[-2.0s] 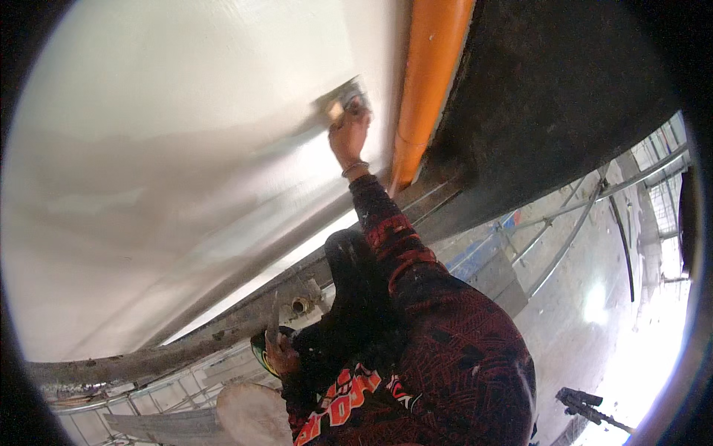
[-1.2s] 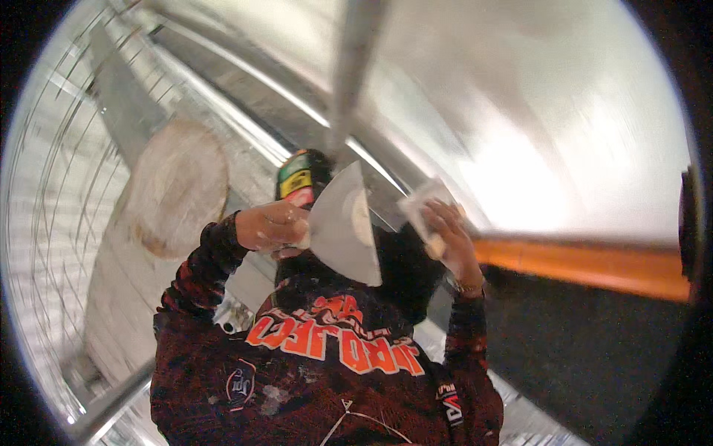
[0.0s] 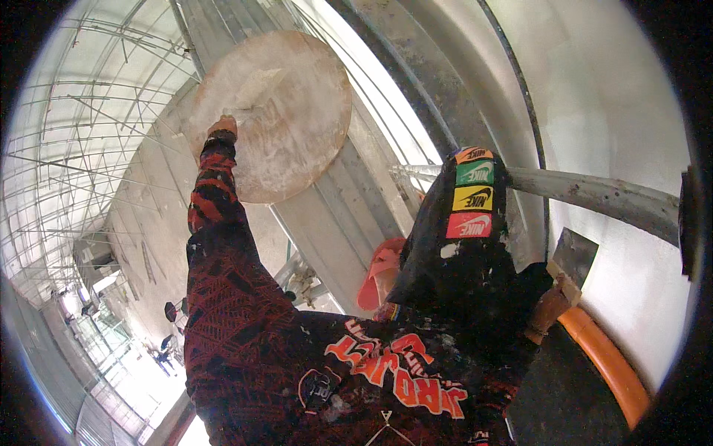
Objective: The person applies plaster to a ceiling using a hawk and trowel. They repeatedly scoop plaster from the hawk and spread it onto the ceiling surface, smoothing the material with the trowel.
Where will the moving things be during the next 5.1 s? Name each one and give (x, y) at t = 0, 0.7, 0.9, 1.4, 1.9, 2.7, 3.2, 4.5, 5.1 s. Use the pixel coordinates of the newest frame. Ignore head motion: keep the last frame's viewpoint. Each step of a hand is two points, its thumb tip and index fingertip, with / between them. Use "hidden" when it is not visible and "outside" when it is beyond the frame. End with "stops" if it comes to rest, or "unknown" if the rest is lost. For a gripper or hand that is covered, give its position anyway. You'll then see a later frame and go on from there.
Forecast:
wide rectangular scraper with wooden grip: (573, 262) (566, 254) (572, 255) (548, 266) (523, 298) (559, 276) (550, 272) (532, 253) (535, 256)
triangular metal putty knife: (247, 96) (244, 149) (249, 150) (265, 130) (485, 228) (384, 36) outside hidden (583, 39)
left hand: (231, 136)/(229, 120) (233, 169)/(231, 159) (235, 175)/(232, 166) (257, 164)/(265, 159) (467, 248)/(475, 222) (433, 84)/(422, 67) (455, 22)/outside unknown
right hand: (561, 274)/(562, 276) (552, 273)/(555, 272) (559, 274)/(559, 271) (554, 285)/(553, 274) (543, 310)/(536, 290) (553, 298)/(555, 286) (546, 288)/(546, 275) (526, 274)/(529, 263) (530, 282)/(532, 267)

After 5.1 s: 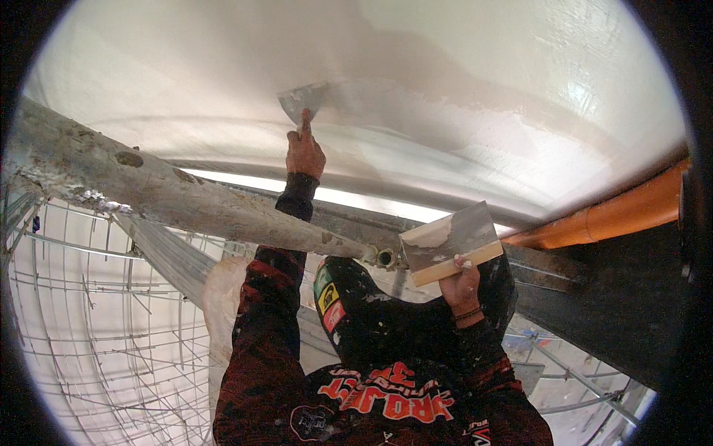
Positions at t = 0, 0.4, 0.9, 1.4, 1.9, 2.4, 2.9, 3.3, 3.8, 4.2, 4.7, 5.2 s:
wide rectangular scraper with wooden grip: (450, 242) (449, 249) (401, 300) (423, 299) (448, 303) (447, 233) (405, 196) (391, 189) (391, 150) (392, 105) (382, 188) (369, 144)
triangular metal putty knife: (303, 106) (217, 238) (327, 317) (359, 321) (298, 324) (127, 287) (132, 322) (158, 329) (174, 329) (168, 302) (160, 340) (164, 302)
left hand: (310, 141)/(302, 111) (239, 259)/(245, 242) (332, 337)/(333, 322) (328, 337)/(347, 327) (308, 325)/(297, 307) (167, 226)/(161, 219) (176, 242)/(146, 236) (196, 226)/(167, 248) (190, 268)/(188, 247) (216, 261)/(205, 222) (208, 227)/(179, 243) (186, 246)/(190, 218)
right hand: (466, 261)/(461, 249) (467, 259)/(459, 248) (434, 295)/(421, 294) (452, 292)/(436, 290) (479, 306)/(462, 303) (438, 255)/(443, 242) (390, 209)/(403, 200) (375, 198)/(385, 193) (366, 153)/(371, 146) (361, 111)/(390, 102) (370, 190)/(380, 184) (346, 143)/(365, 140)

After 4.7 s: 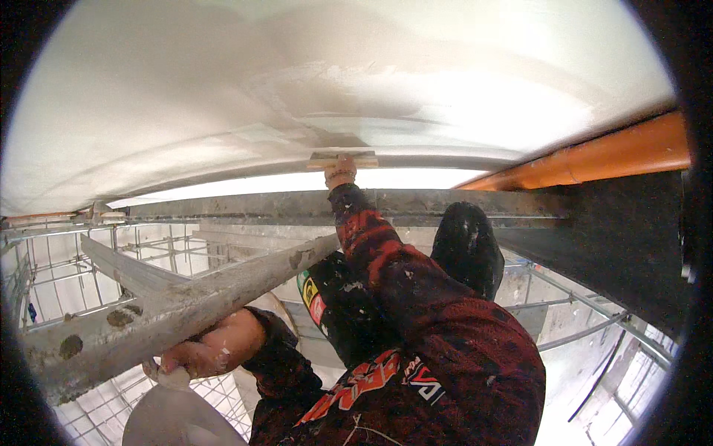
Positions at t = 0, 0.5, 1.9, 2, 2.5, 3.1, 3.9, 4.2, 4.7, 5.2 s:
wide rectangular scraper with wooden grip: (342, 161) (316, 123) (342, 154) (342, 155) (271, 52) (506, 317) (476, 254) (429, 307) (396, 169) (372, 153)
triangular metal putty knife: (178, 415) (166, 367) (154, 401) (153, 405) (140, 336) (377, 310) (392, 307) (400, 303) (145, 351) (147, 382)
left hand: (172, 292)/(153, 317) (162, 312)/(156, 278) (179, 271)/(146, 295) (177, 274)/(145, 297) (148, 286)/(156, 261) (354, 345)/(370, 338) (375, 331)/(366, 323) (360, 317)/(363, 306) (190, 301)/(171, 297) (186, 267)/(159, 287)
right hand: (331, 166)/(339, 157) (292, 129)/(311, 120) (326, 161)/(337, 153) (324, 160)/(335, 151) (247, 74)/(232, 50) (496, 341)/(499, 318) (494, 261)/(486, 245) (457, 291)/(444, 284) (390, 190)/(397, 177) (359, 160)/(365, 156)

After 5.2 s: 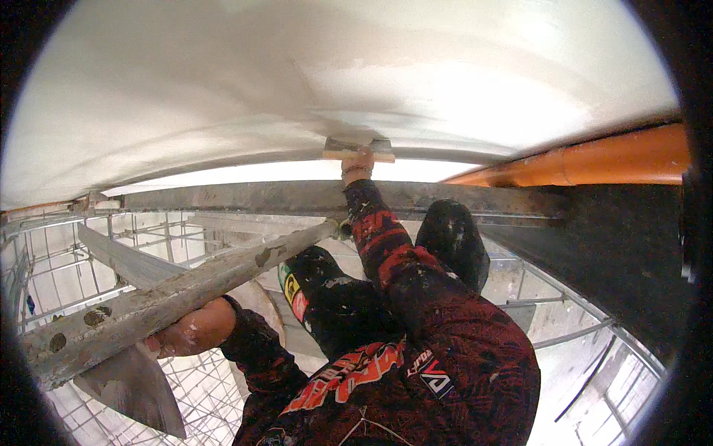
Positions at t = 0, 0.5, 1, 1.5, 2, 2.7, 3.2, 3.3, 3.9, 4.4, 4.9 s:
wide rectangular scraper with wooden grip: (359, 148) (345, 84) (361, 162) (341, 138) outside (317, 143) (235, 23) outside (392, 344) (438, 278) (388, 258)
triangular metal putty knife: (131, 386) (133, 323) (133, 348) (134, 368) (130, 318) (140, 382) (136, 307) (136, 326) (331, 312) (359, 316) (247, 320)
left hand: (159, 283)/(137, 302) (163, 294)/(150, 271) (160, 290)/(144, 289) (164, 286)/(142, 298) (147, 304)/(152, 267) (173, 274)/(147, 305) (165, 287)/(156, 268) (172, 308)/(166, 289) (318, 340)/(322, 338) (330, 329)/(325, 318) (258, 331)/(246, 321)
right hand: (345, 155)/(352, 151) (326, 94)/(331, 92) (347, 164)/(362, 154) (323, 144)/(337, 139) (285, 55)/(313, 30) (300, 151)/(314, 145) (215, 76)/(229, 59) (208, 45)/(229, 24) (420, 353)/(381, 358) (472, 270)/(452, 250) (432, 256)/(401, 233)

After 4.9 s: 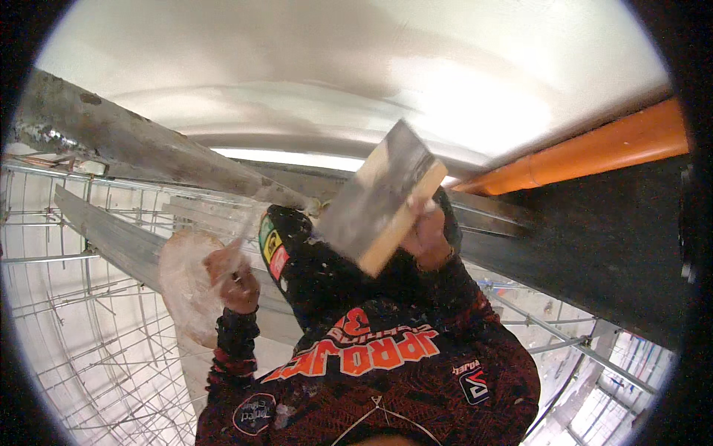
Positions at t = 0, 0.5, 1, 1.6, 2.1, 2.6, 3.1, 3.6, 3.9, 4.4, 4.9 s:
wide rectangular scraper with wooden grip: (382, 198) (319, 141) (304, 136) (256, 45) (316, 133) (303, 131) (259, 41) (447, 133) (391, 263) (389, 270) (369, 140)
triangular metal putty knife: (234, 248) (82, 249) (79, 227) (97, 211) (90, 231) (88, 224) (102, 207) (256, 254) (340, 262) (355, 256) (106, 289)
left hand: (243, 262)/(233, 249) (155, 152)/(124, 169) (161, 151)/(127, 160) (149, 174)/(142, 163) (163, 159)/(141, 169) (173, 152)/(134, 162) (145, 187)/(150, 160) (249, 291)/(257, 285) (321, 293)/(317, 295) (328, 263)/(320, 248) (162, 227)/(155, 219)
right hand: (422, 194)/(394, 180) (305, 152)/(318, 144) (289, 143)/(297, 139) (224, 55)/(237, 48) (304, 136)/(318, 131) (294, 132)/(303, 131) (239, 53)/(251, 43) (458, 183)/(434, 161) (418, 284)/(387, 271) (425, 244)/(411, 236) (371, 155)/(375, 148)

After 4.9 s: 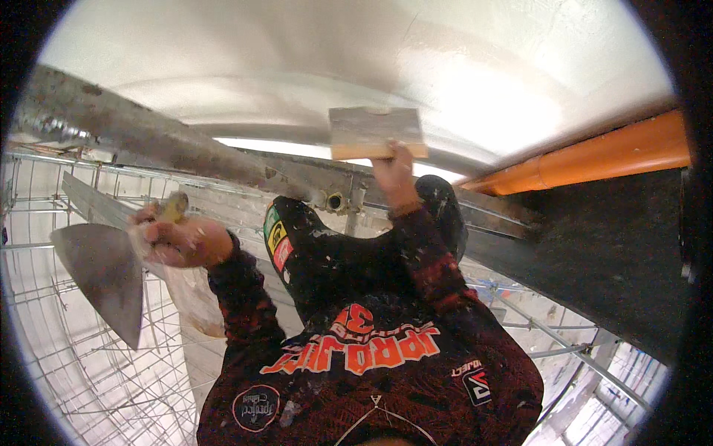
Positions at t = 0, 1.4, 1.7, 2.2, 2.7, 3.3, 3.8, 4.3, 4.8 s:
wide rectangular scraper with wooden grip: (377, 134) outside outside (345, 139) (349, 95) hidden (340, 246) (435, 175) (468, 177)
triangular metal putty knife: (107, 273) (125, 177) (124, 182) (96, 231) (116, 215) (160, 217) (295, 258) (213, 289) (186, 280)
left hand: (163, 214)/(158, 206) (161, 153)/(154, 142) (159, 160)/(157, 150) (169, 145)/(136, 165) (167, 166)/(149, 171) (194, 228)/(195, 207) (278, 286)/(289, 293) (244, 285)/(235, 277) (194, 293)/(192, 292)
right hand: (378, 149)/(382, 142) (288, 5)/outside outside (334, 144)/(349, 141) (333, 97)/(349, 93) unknown

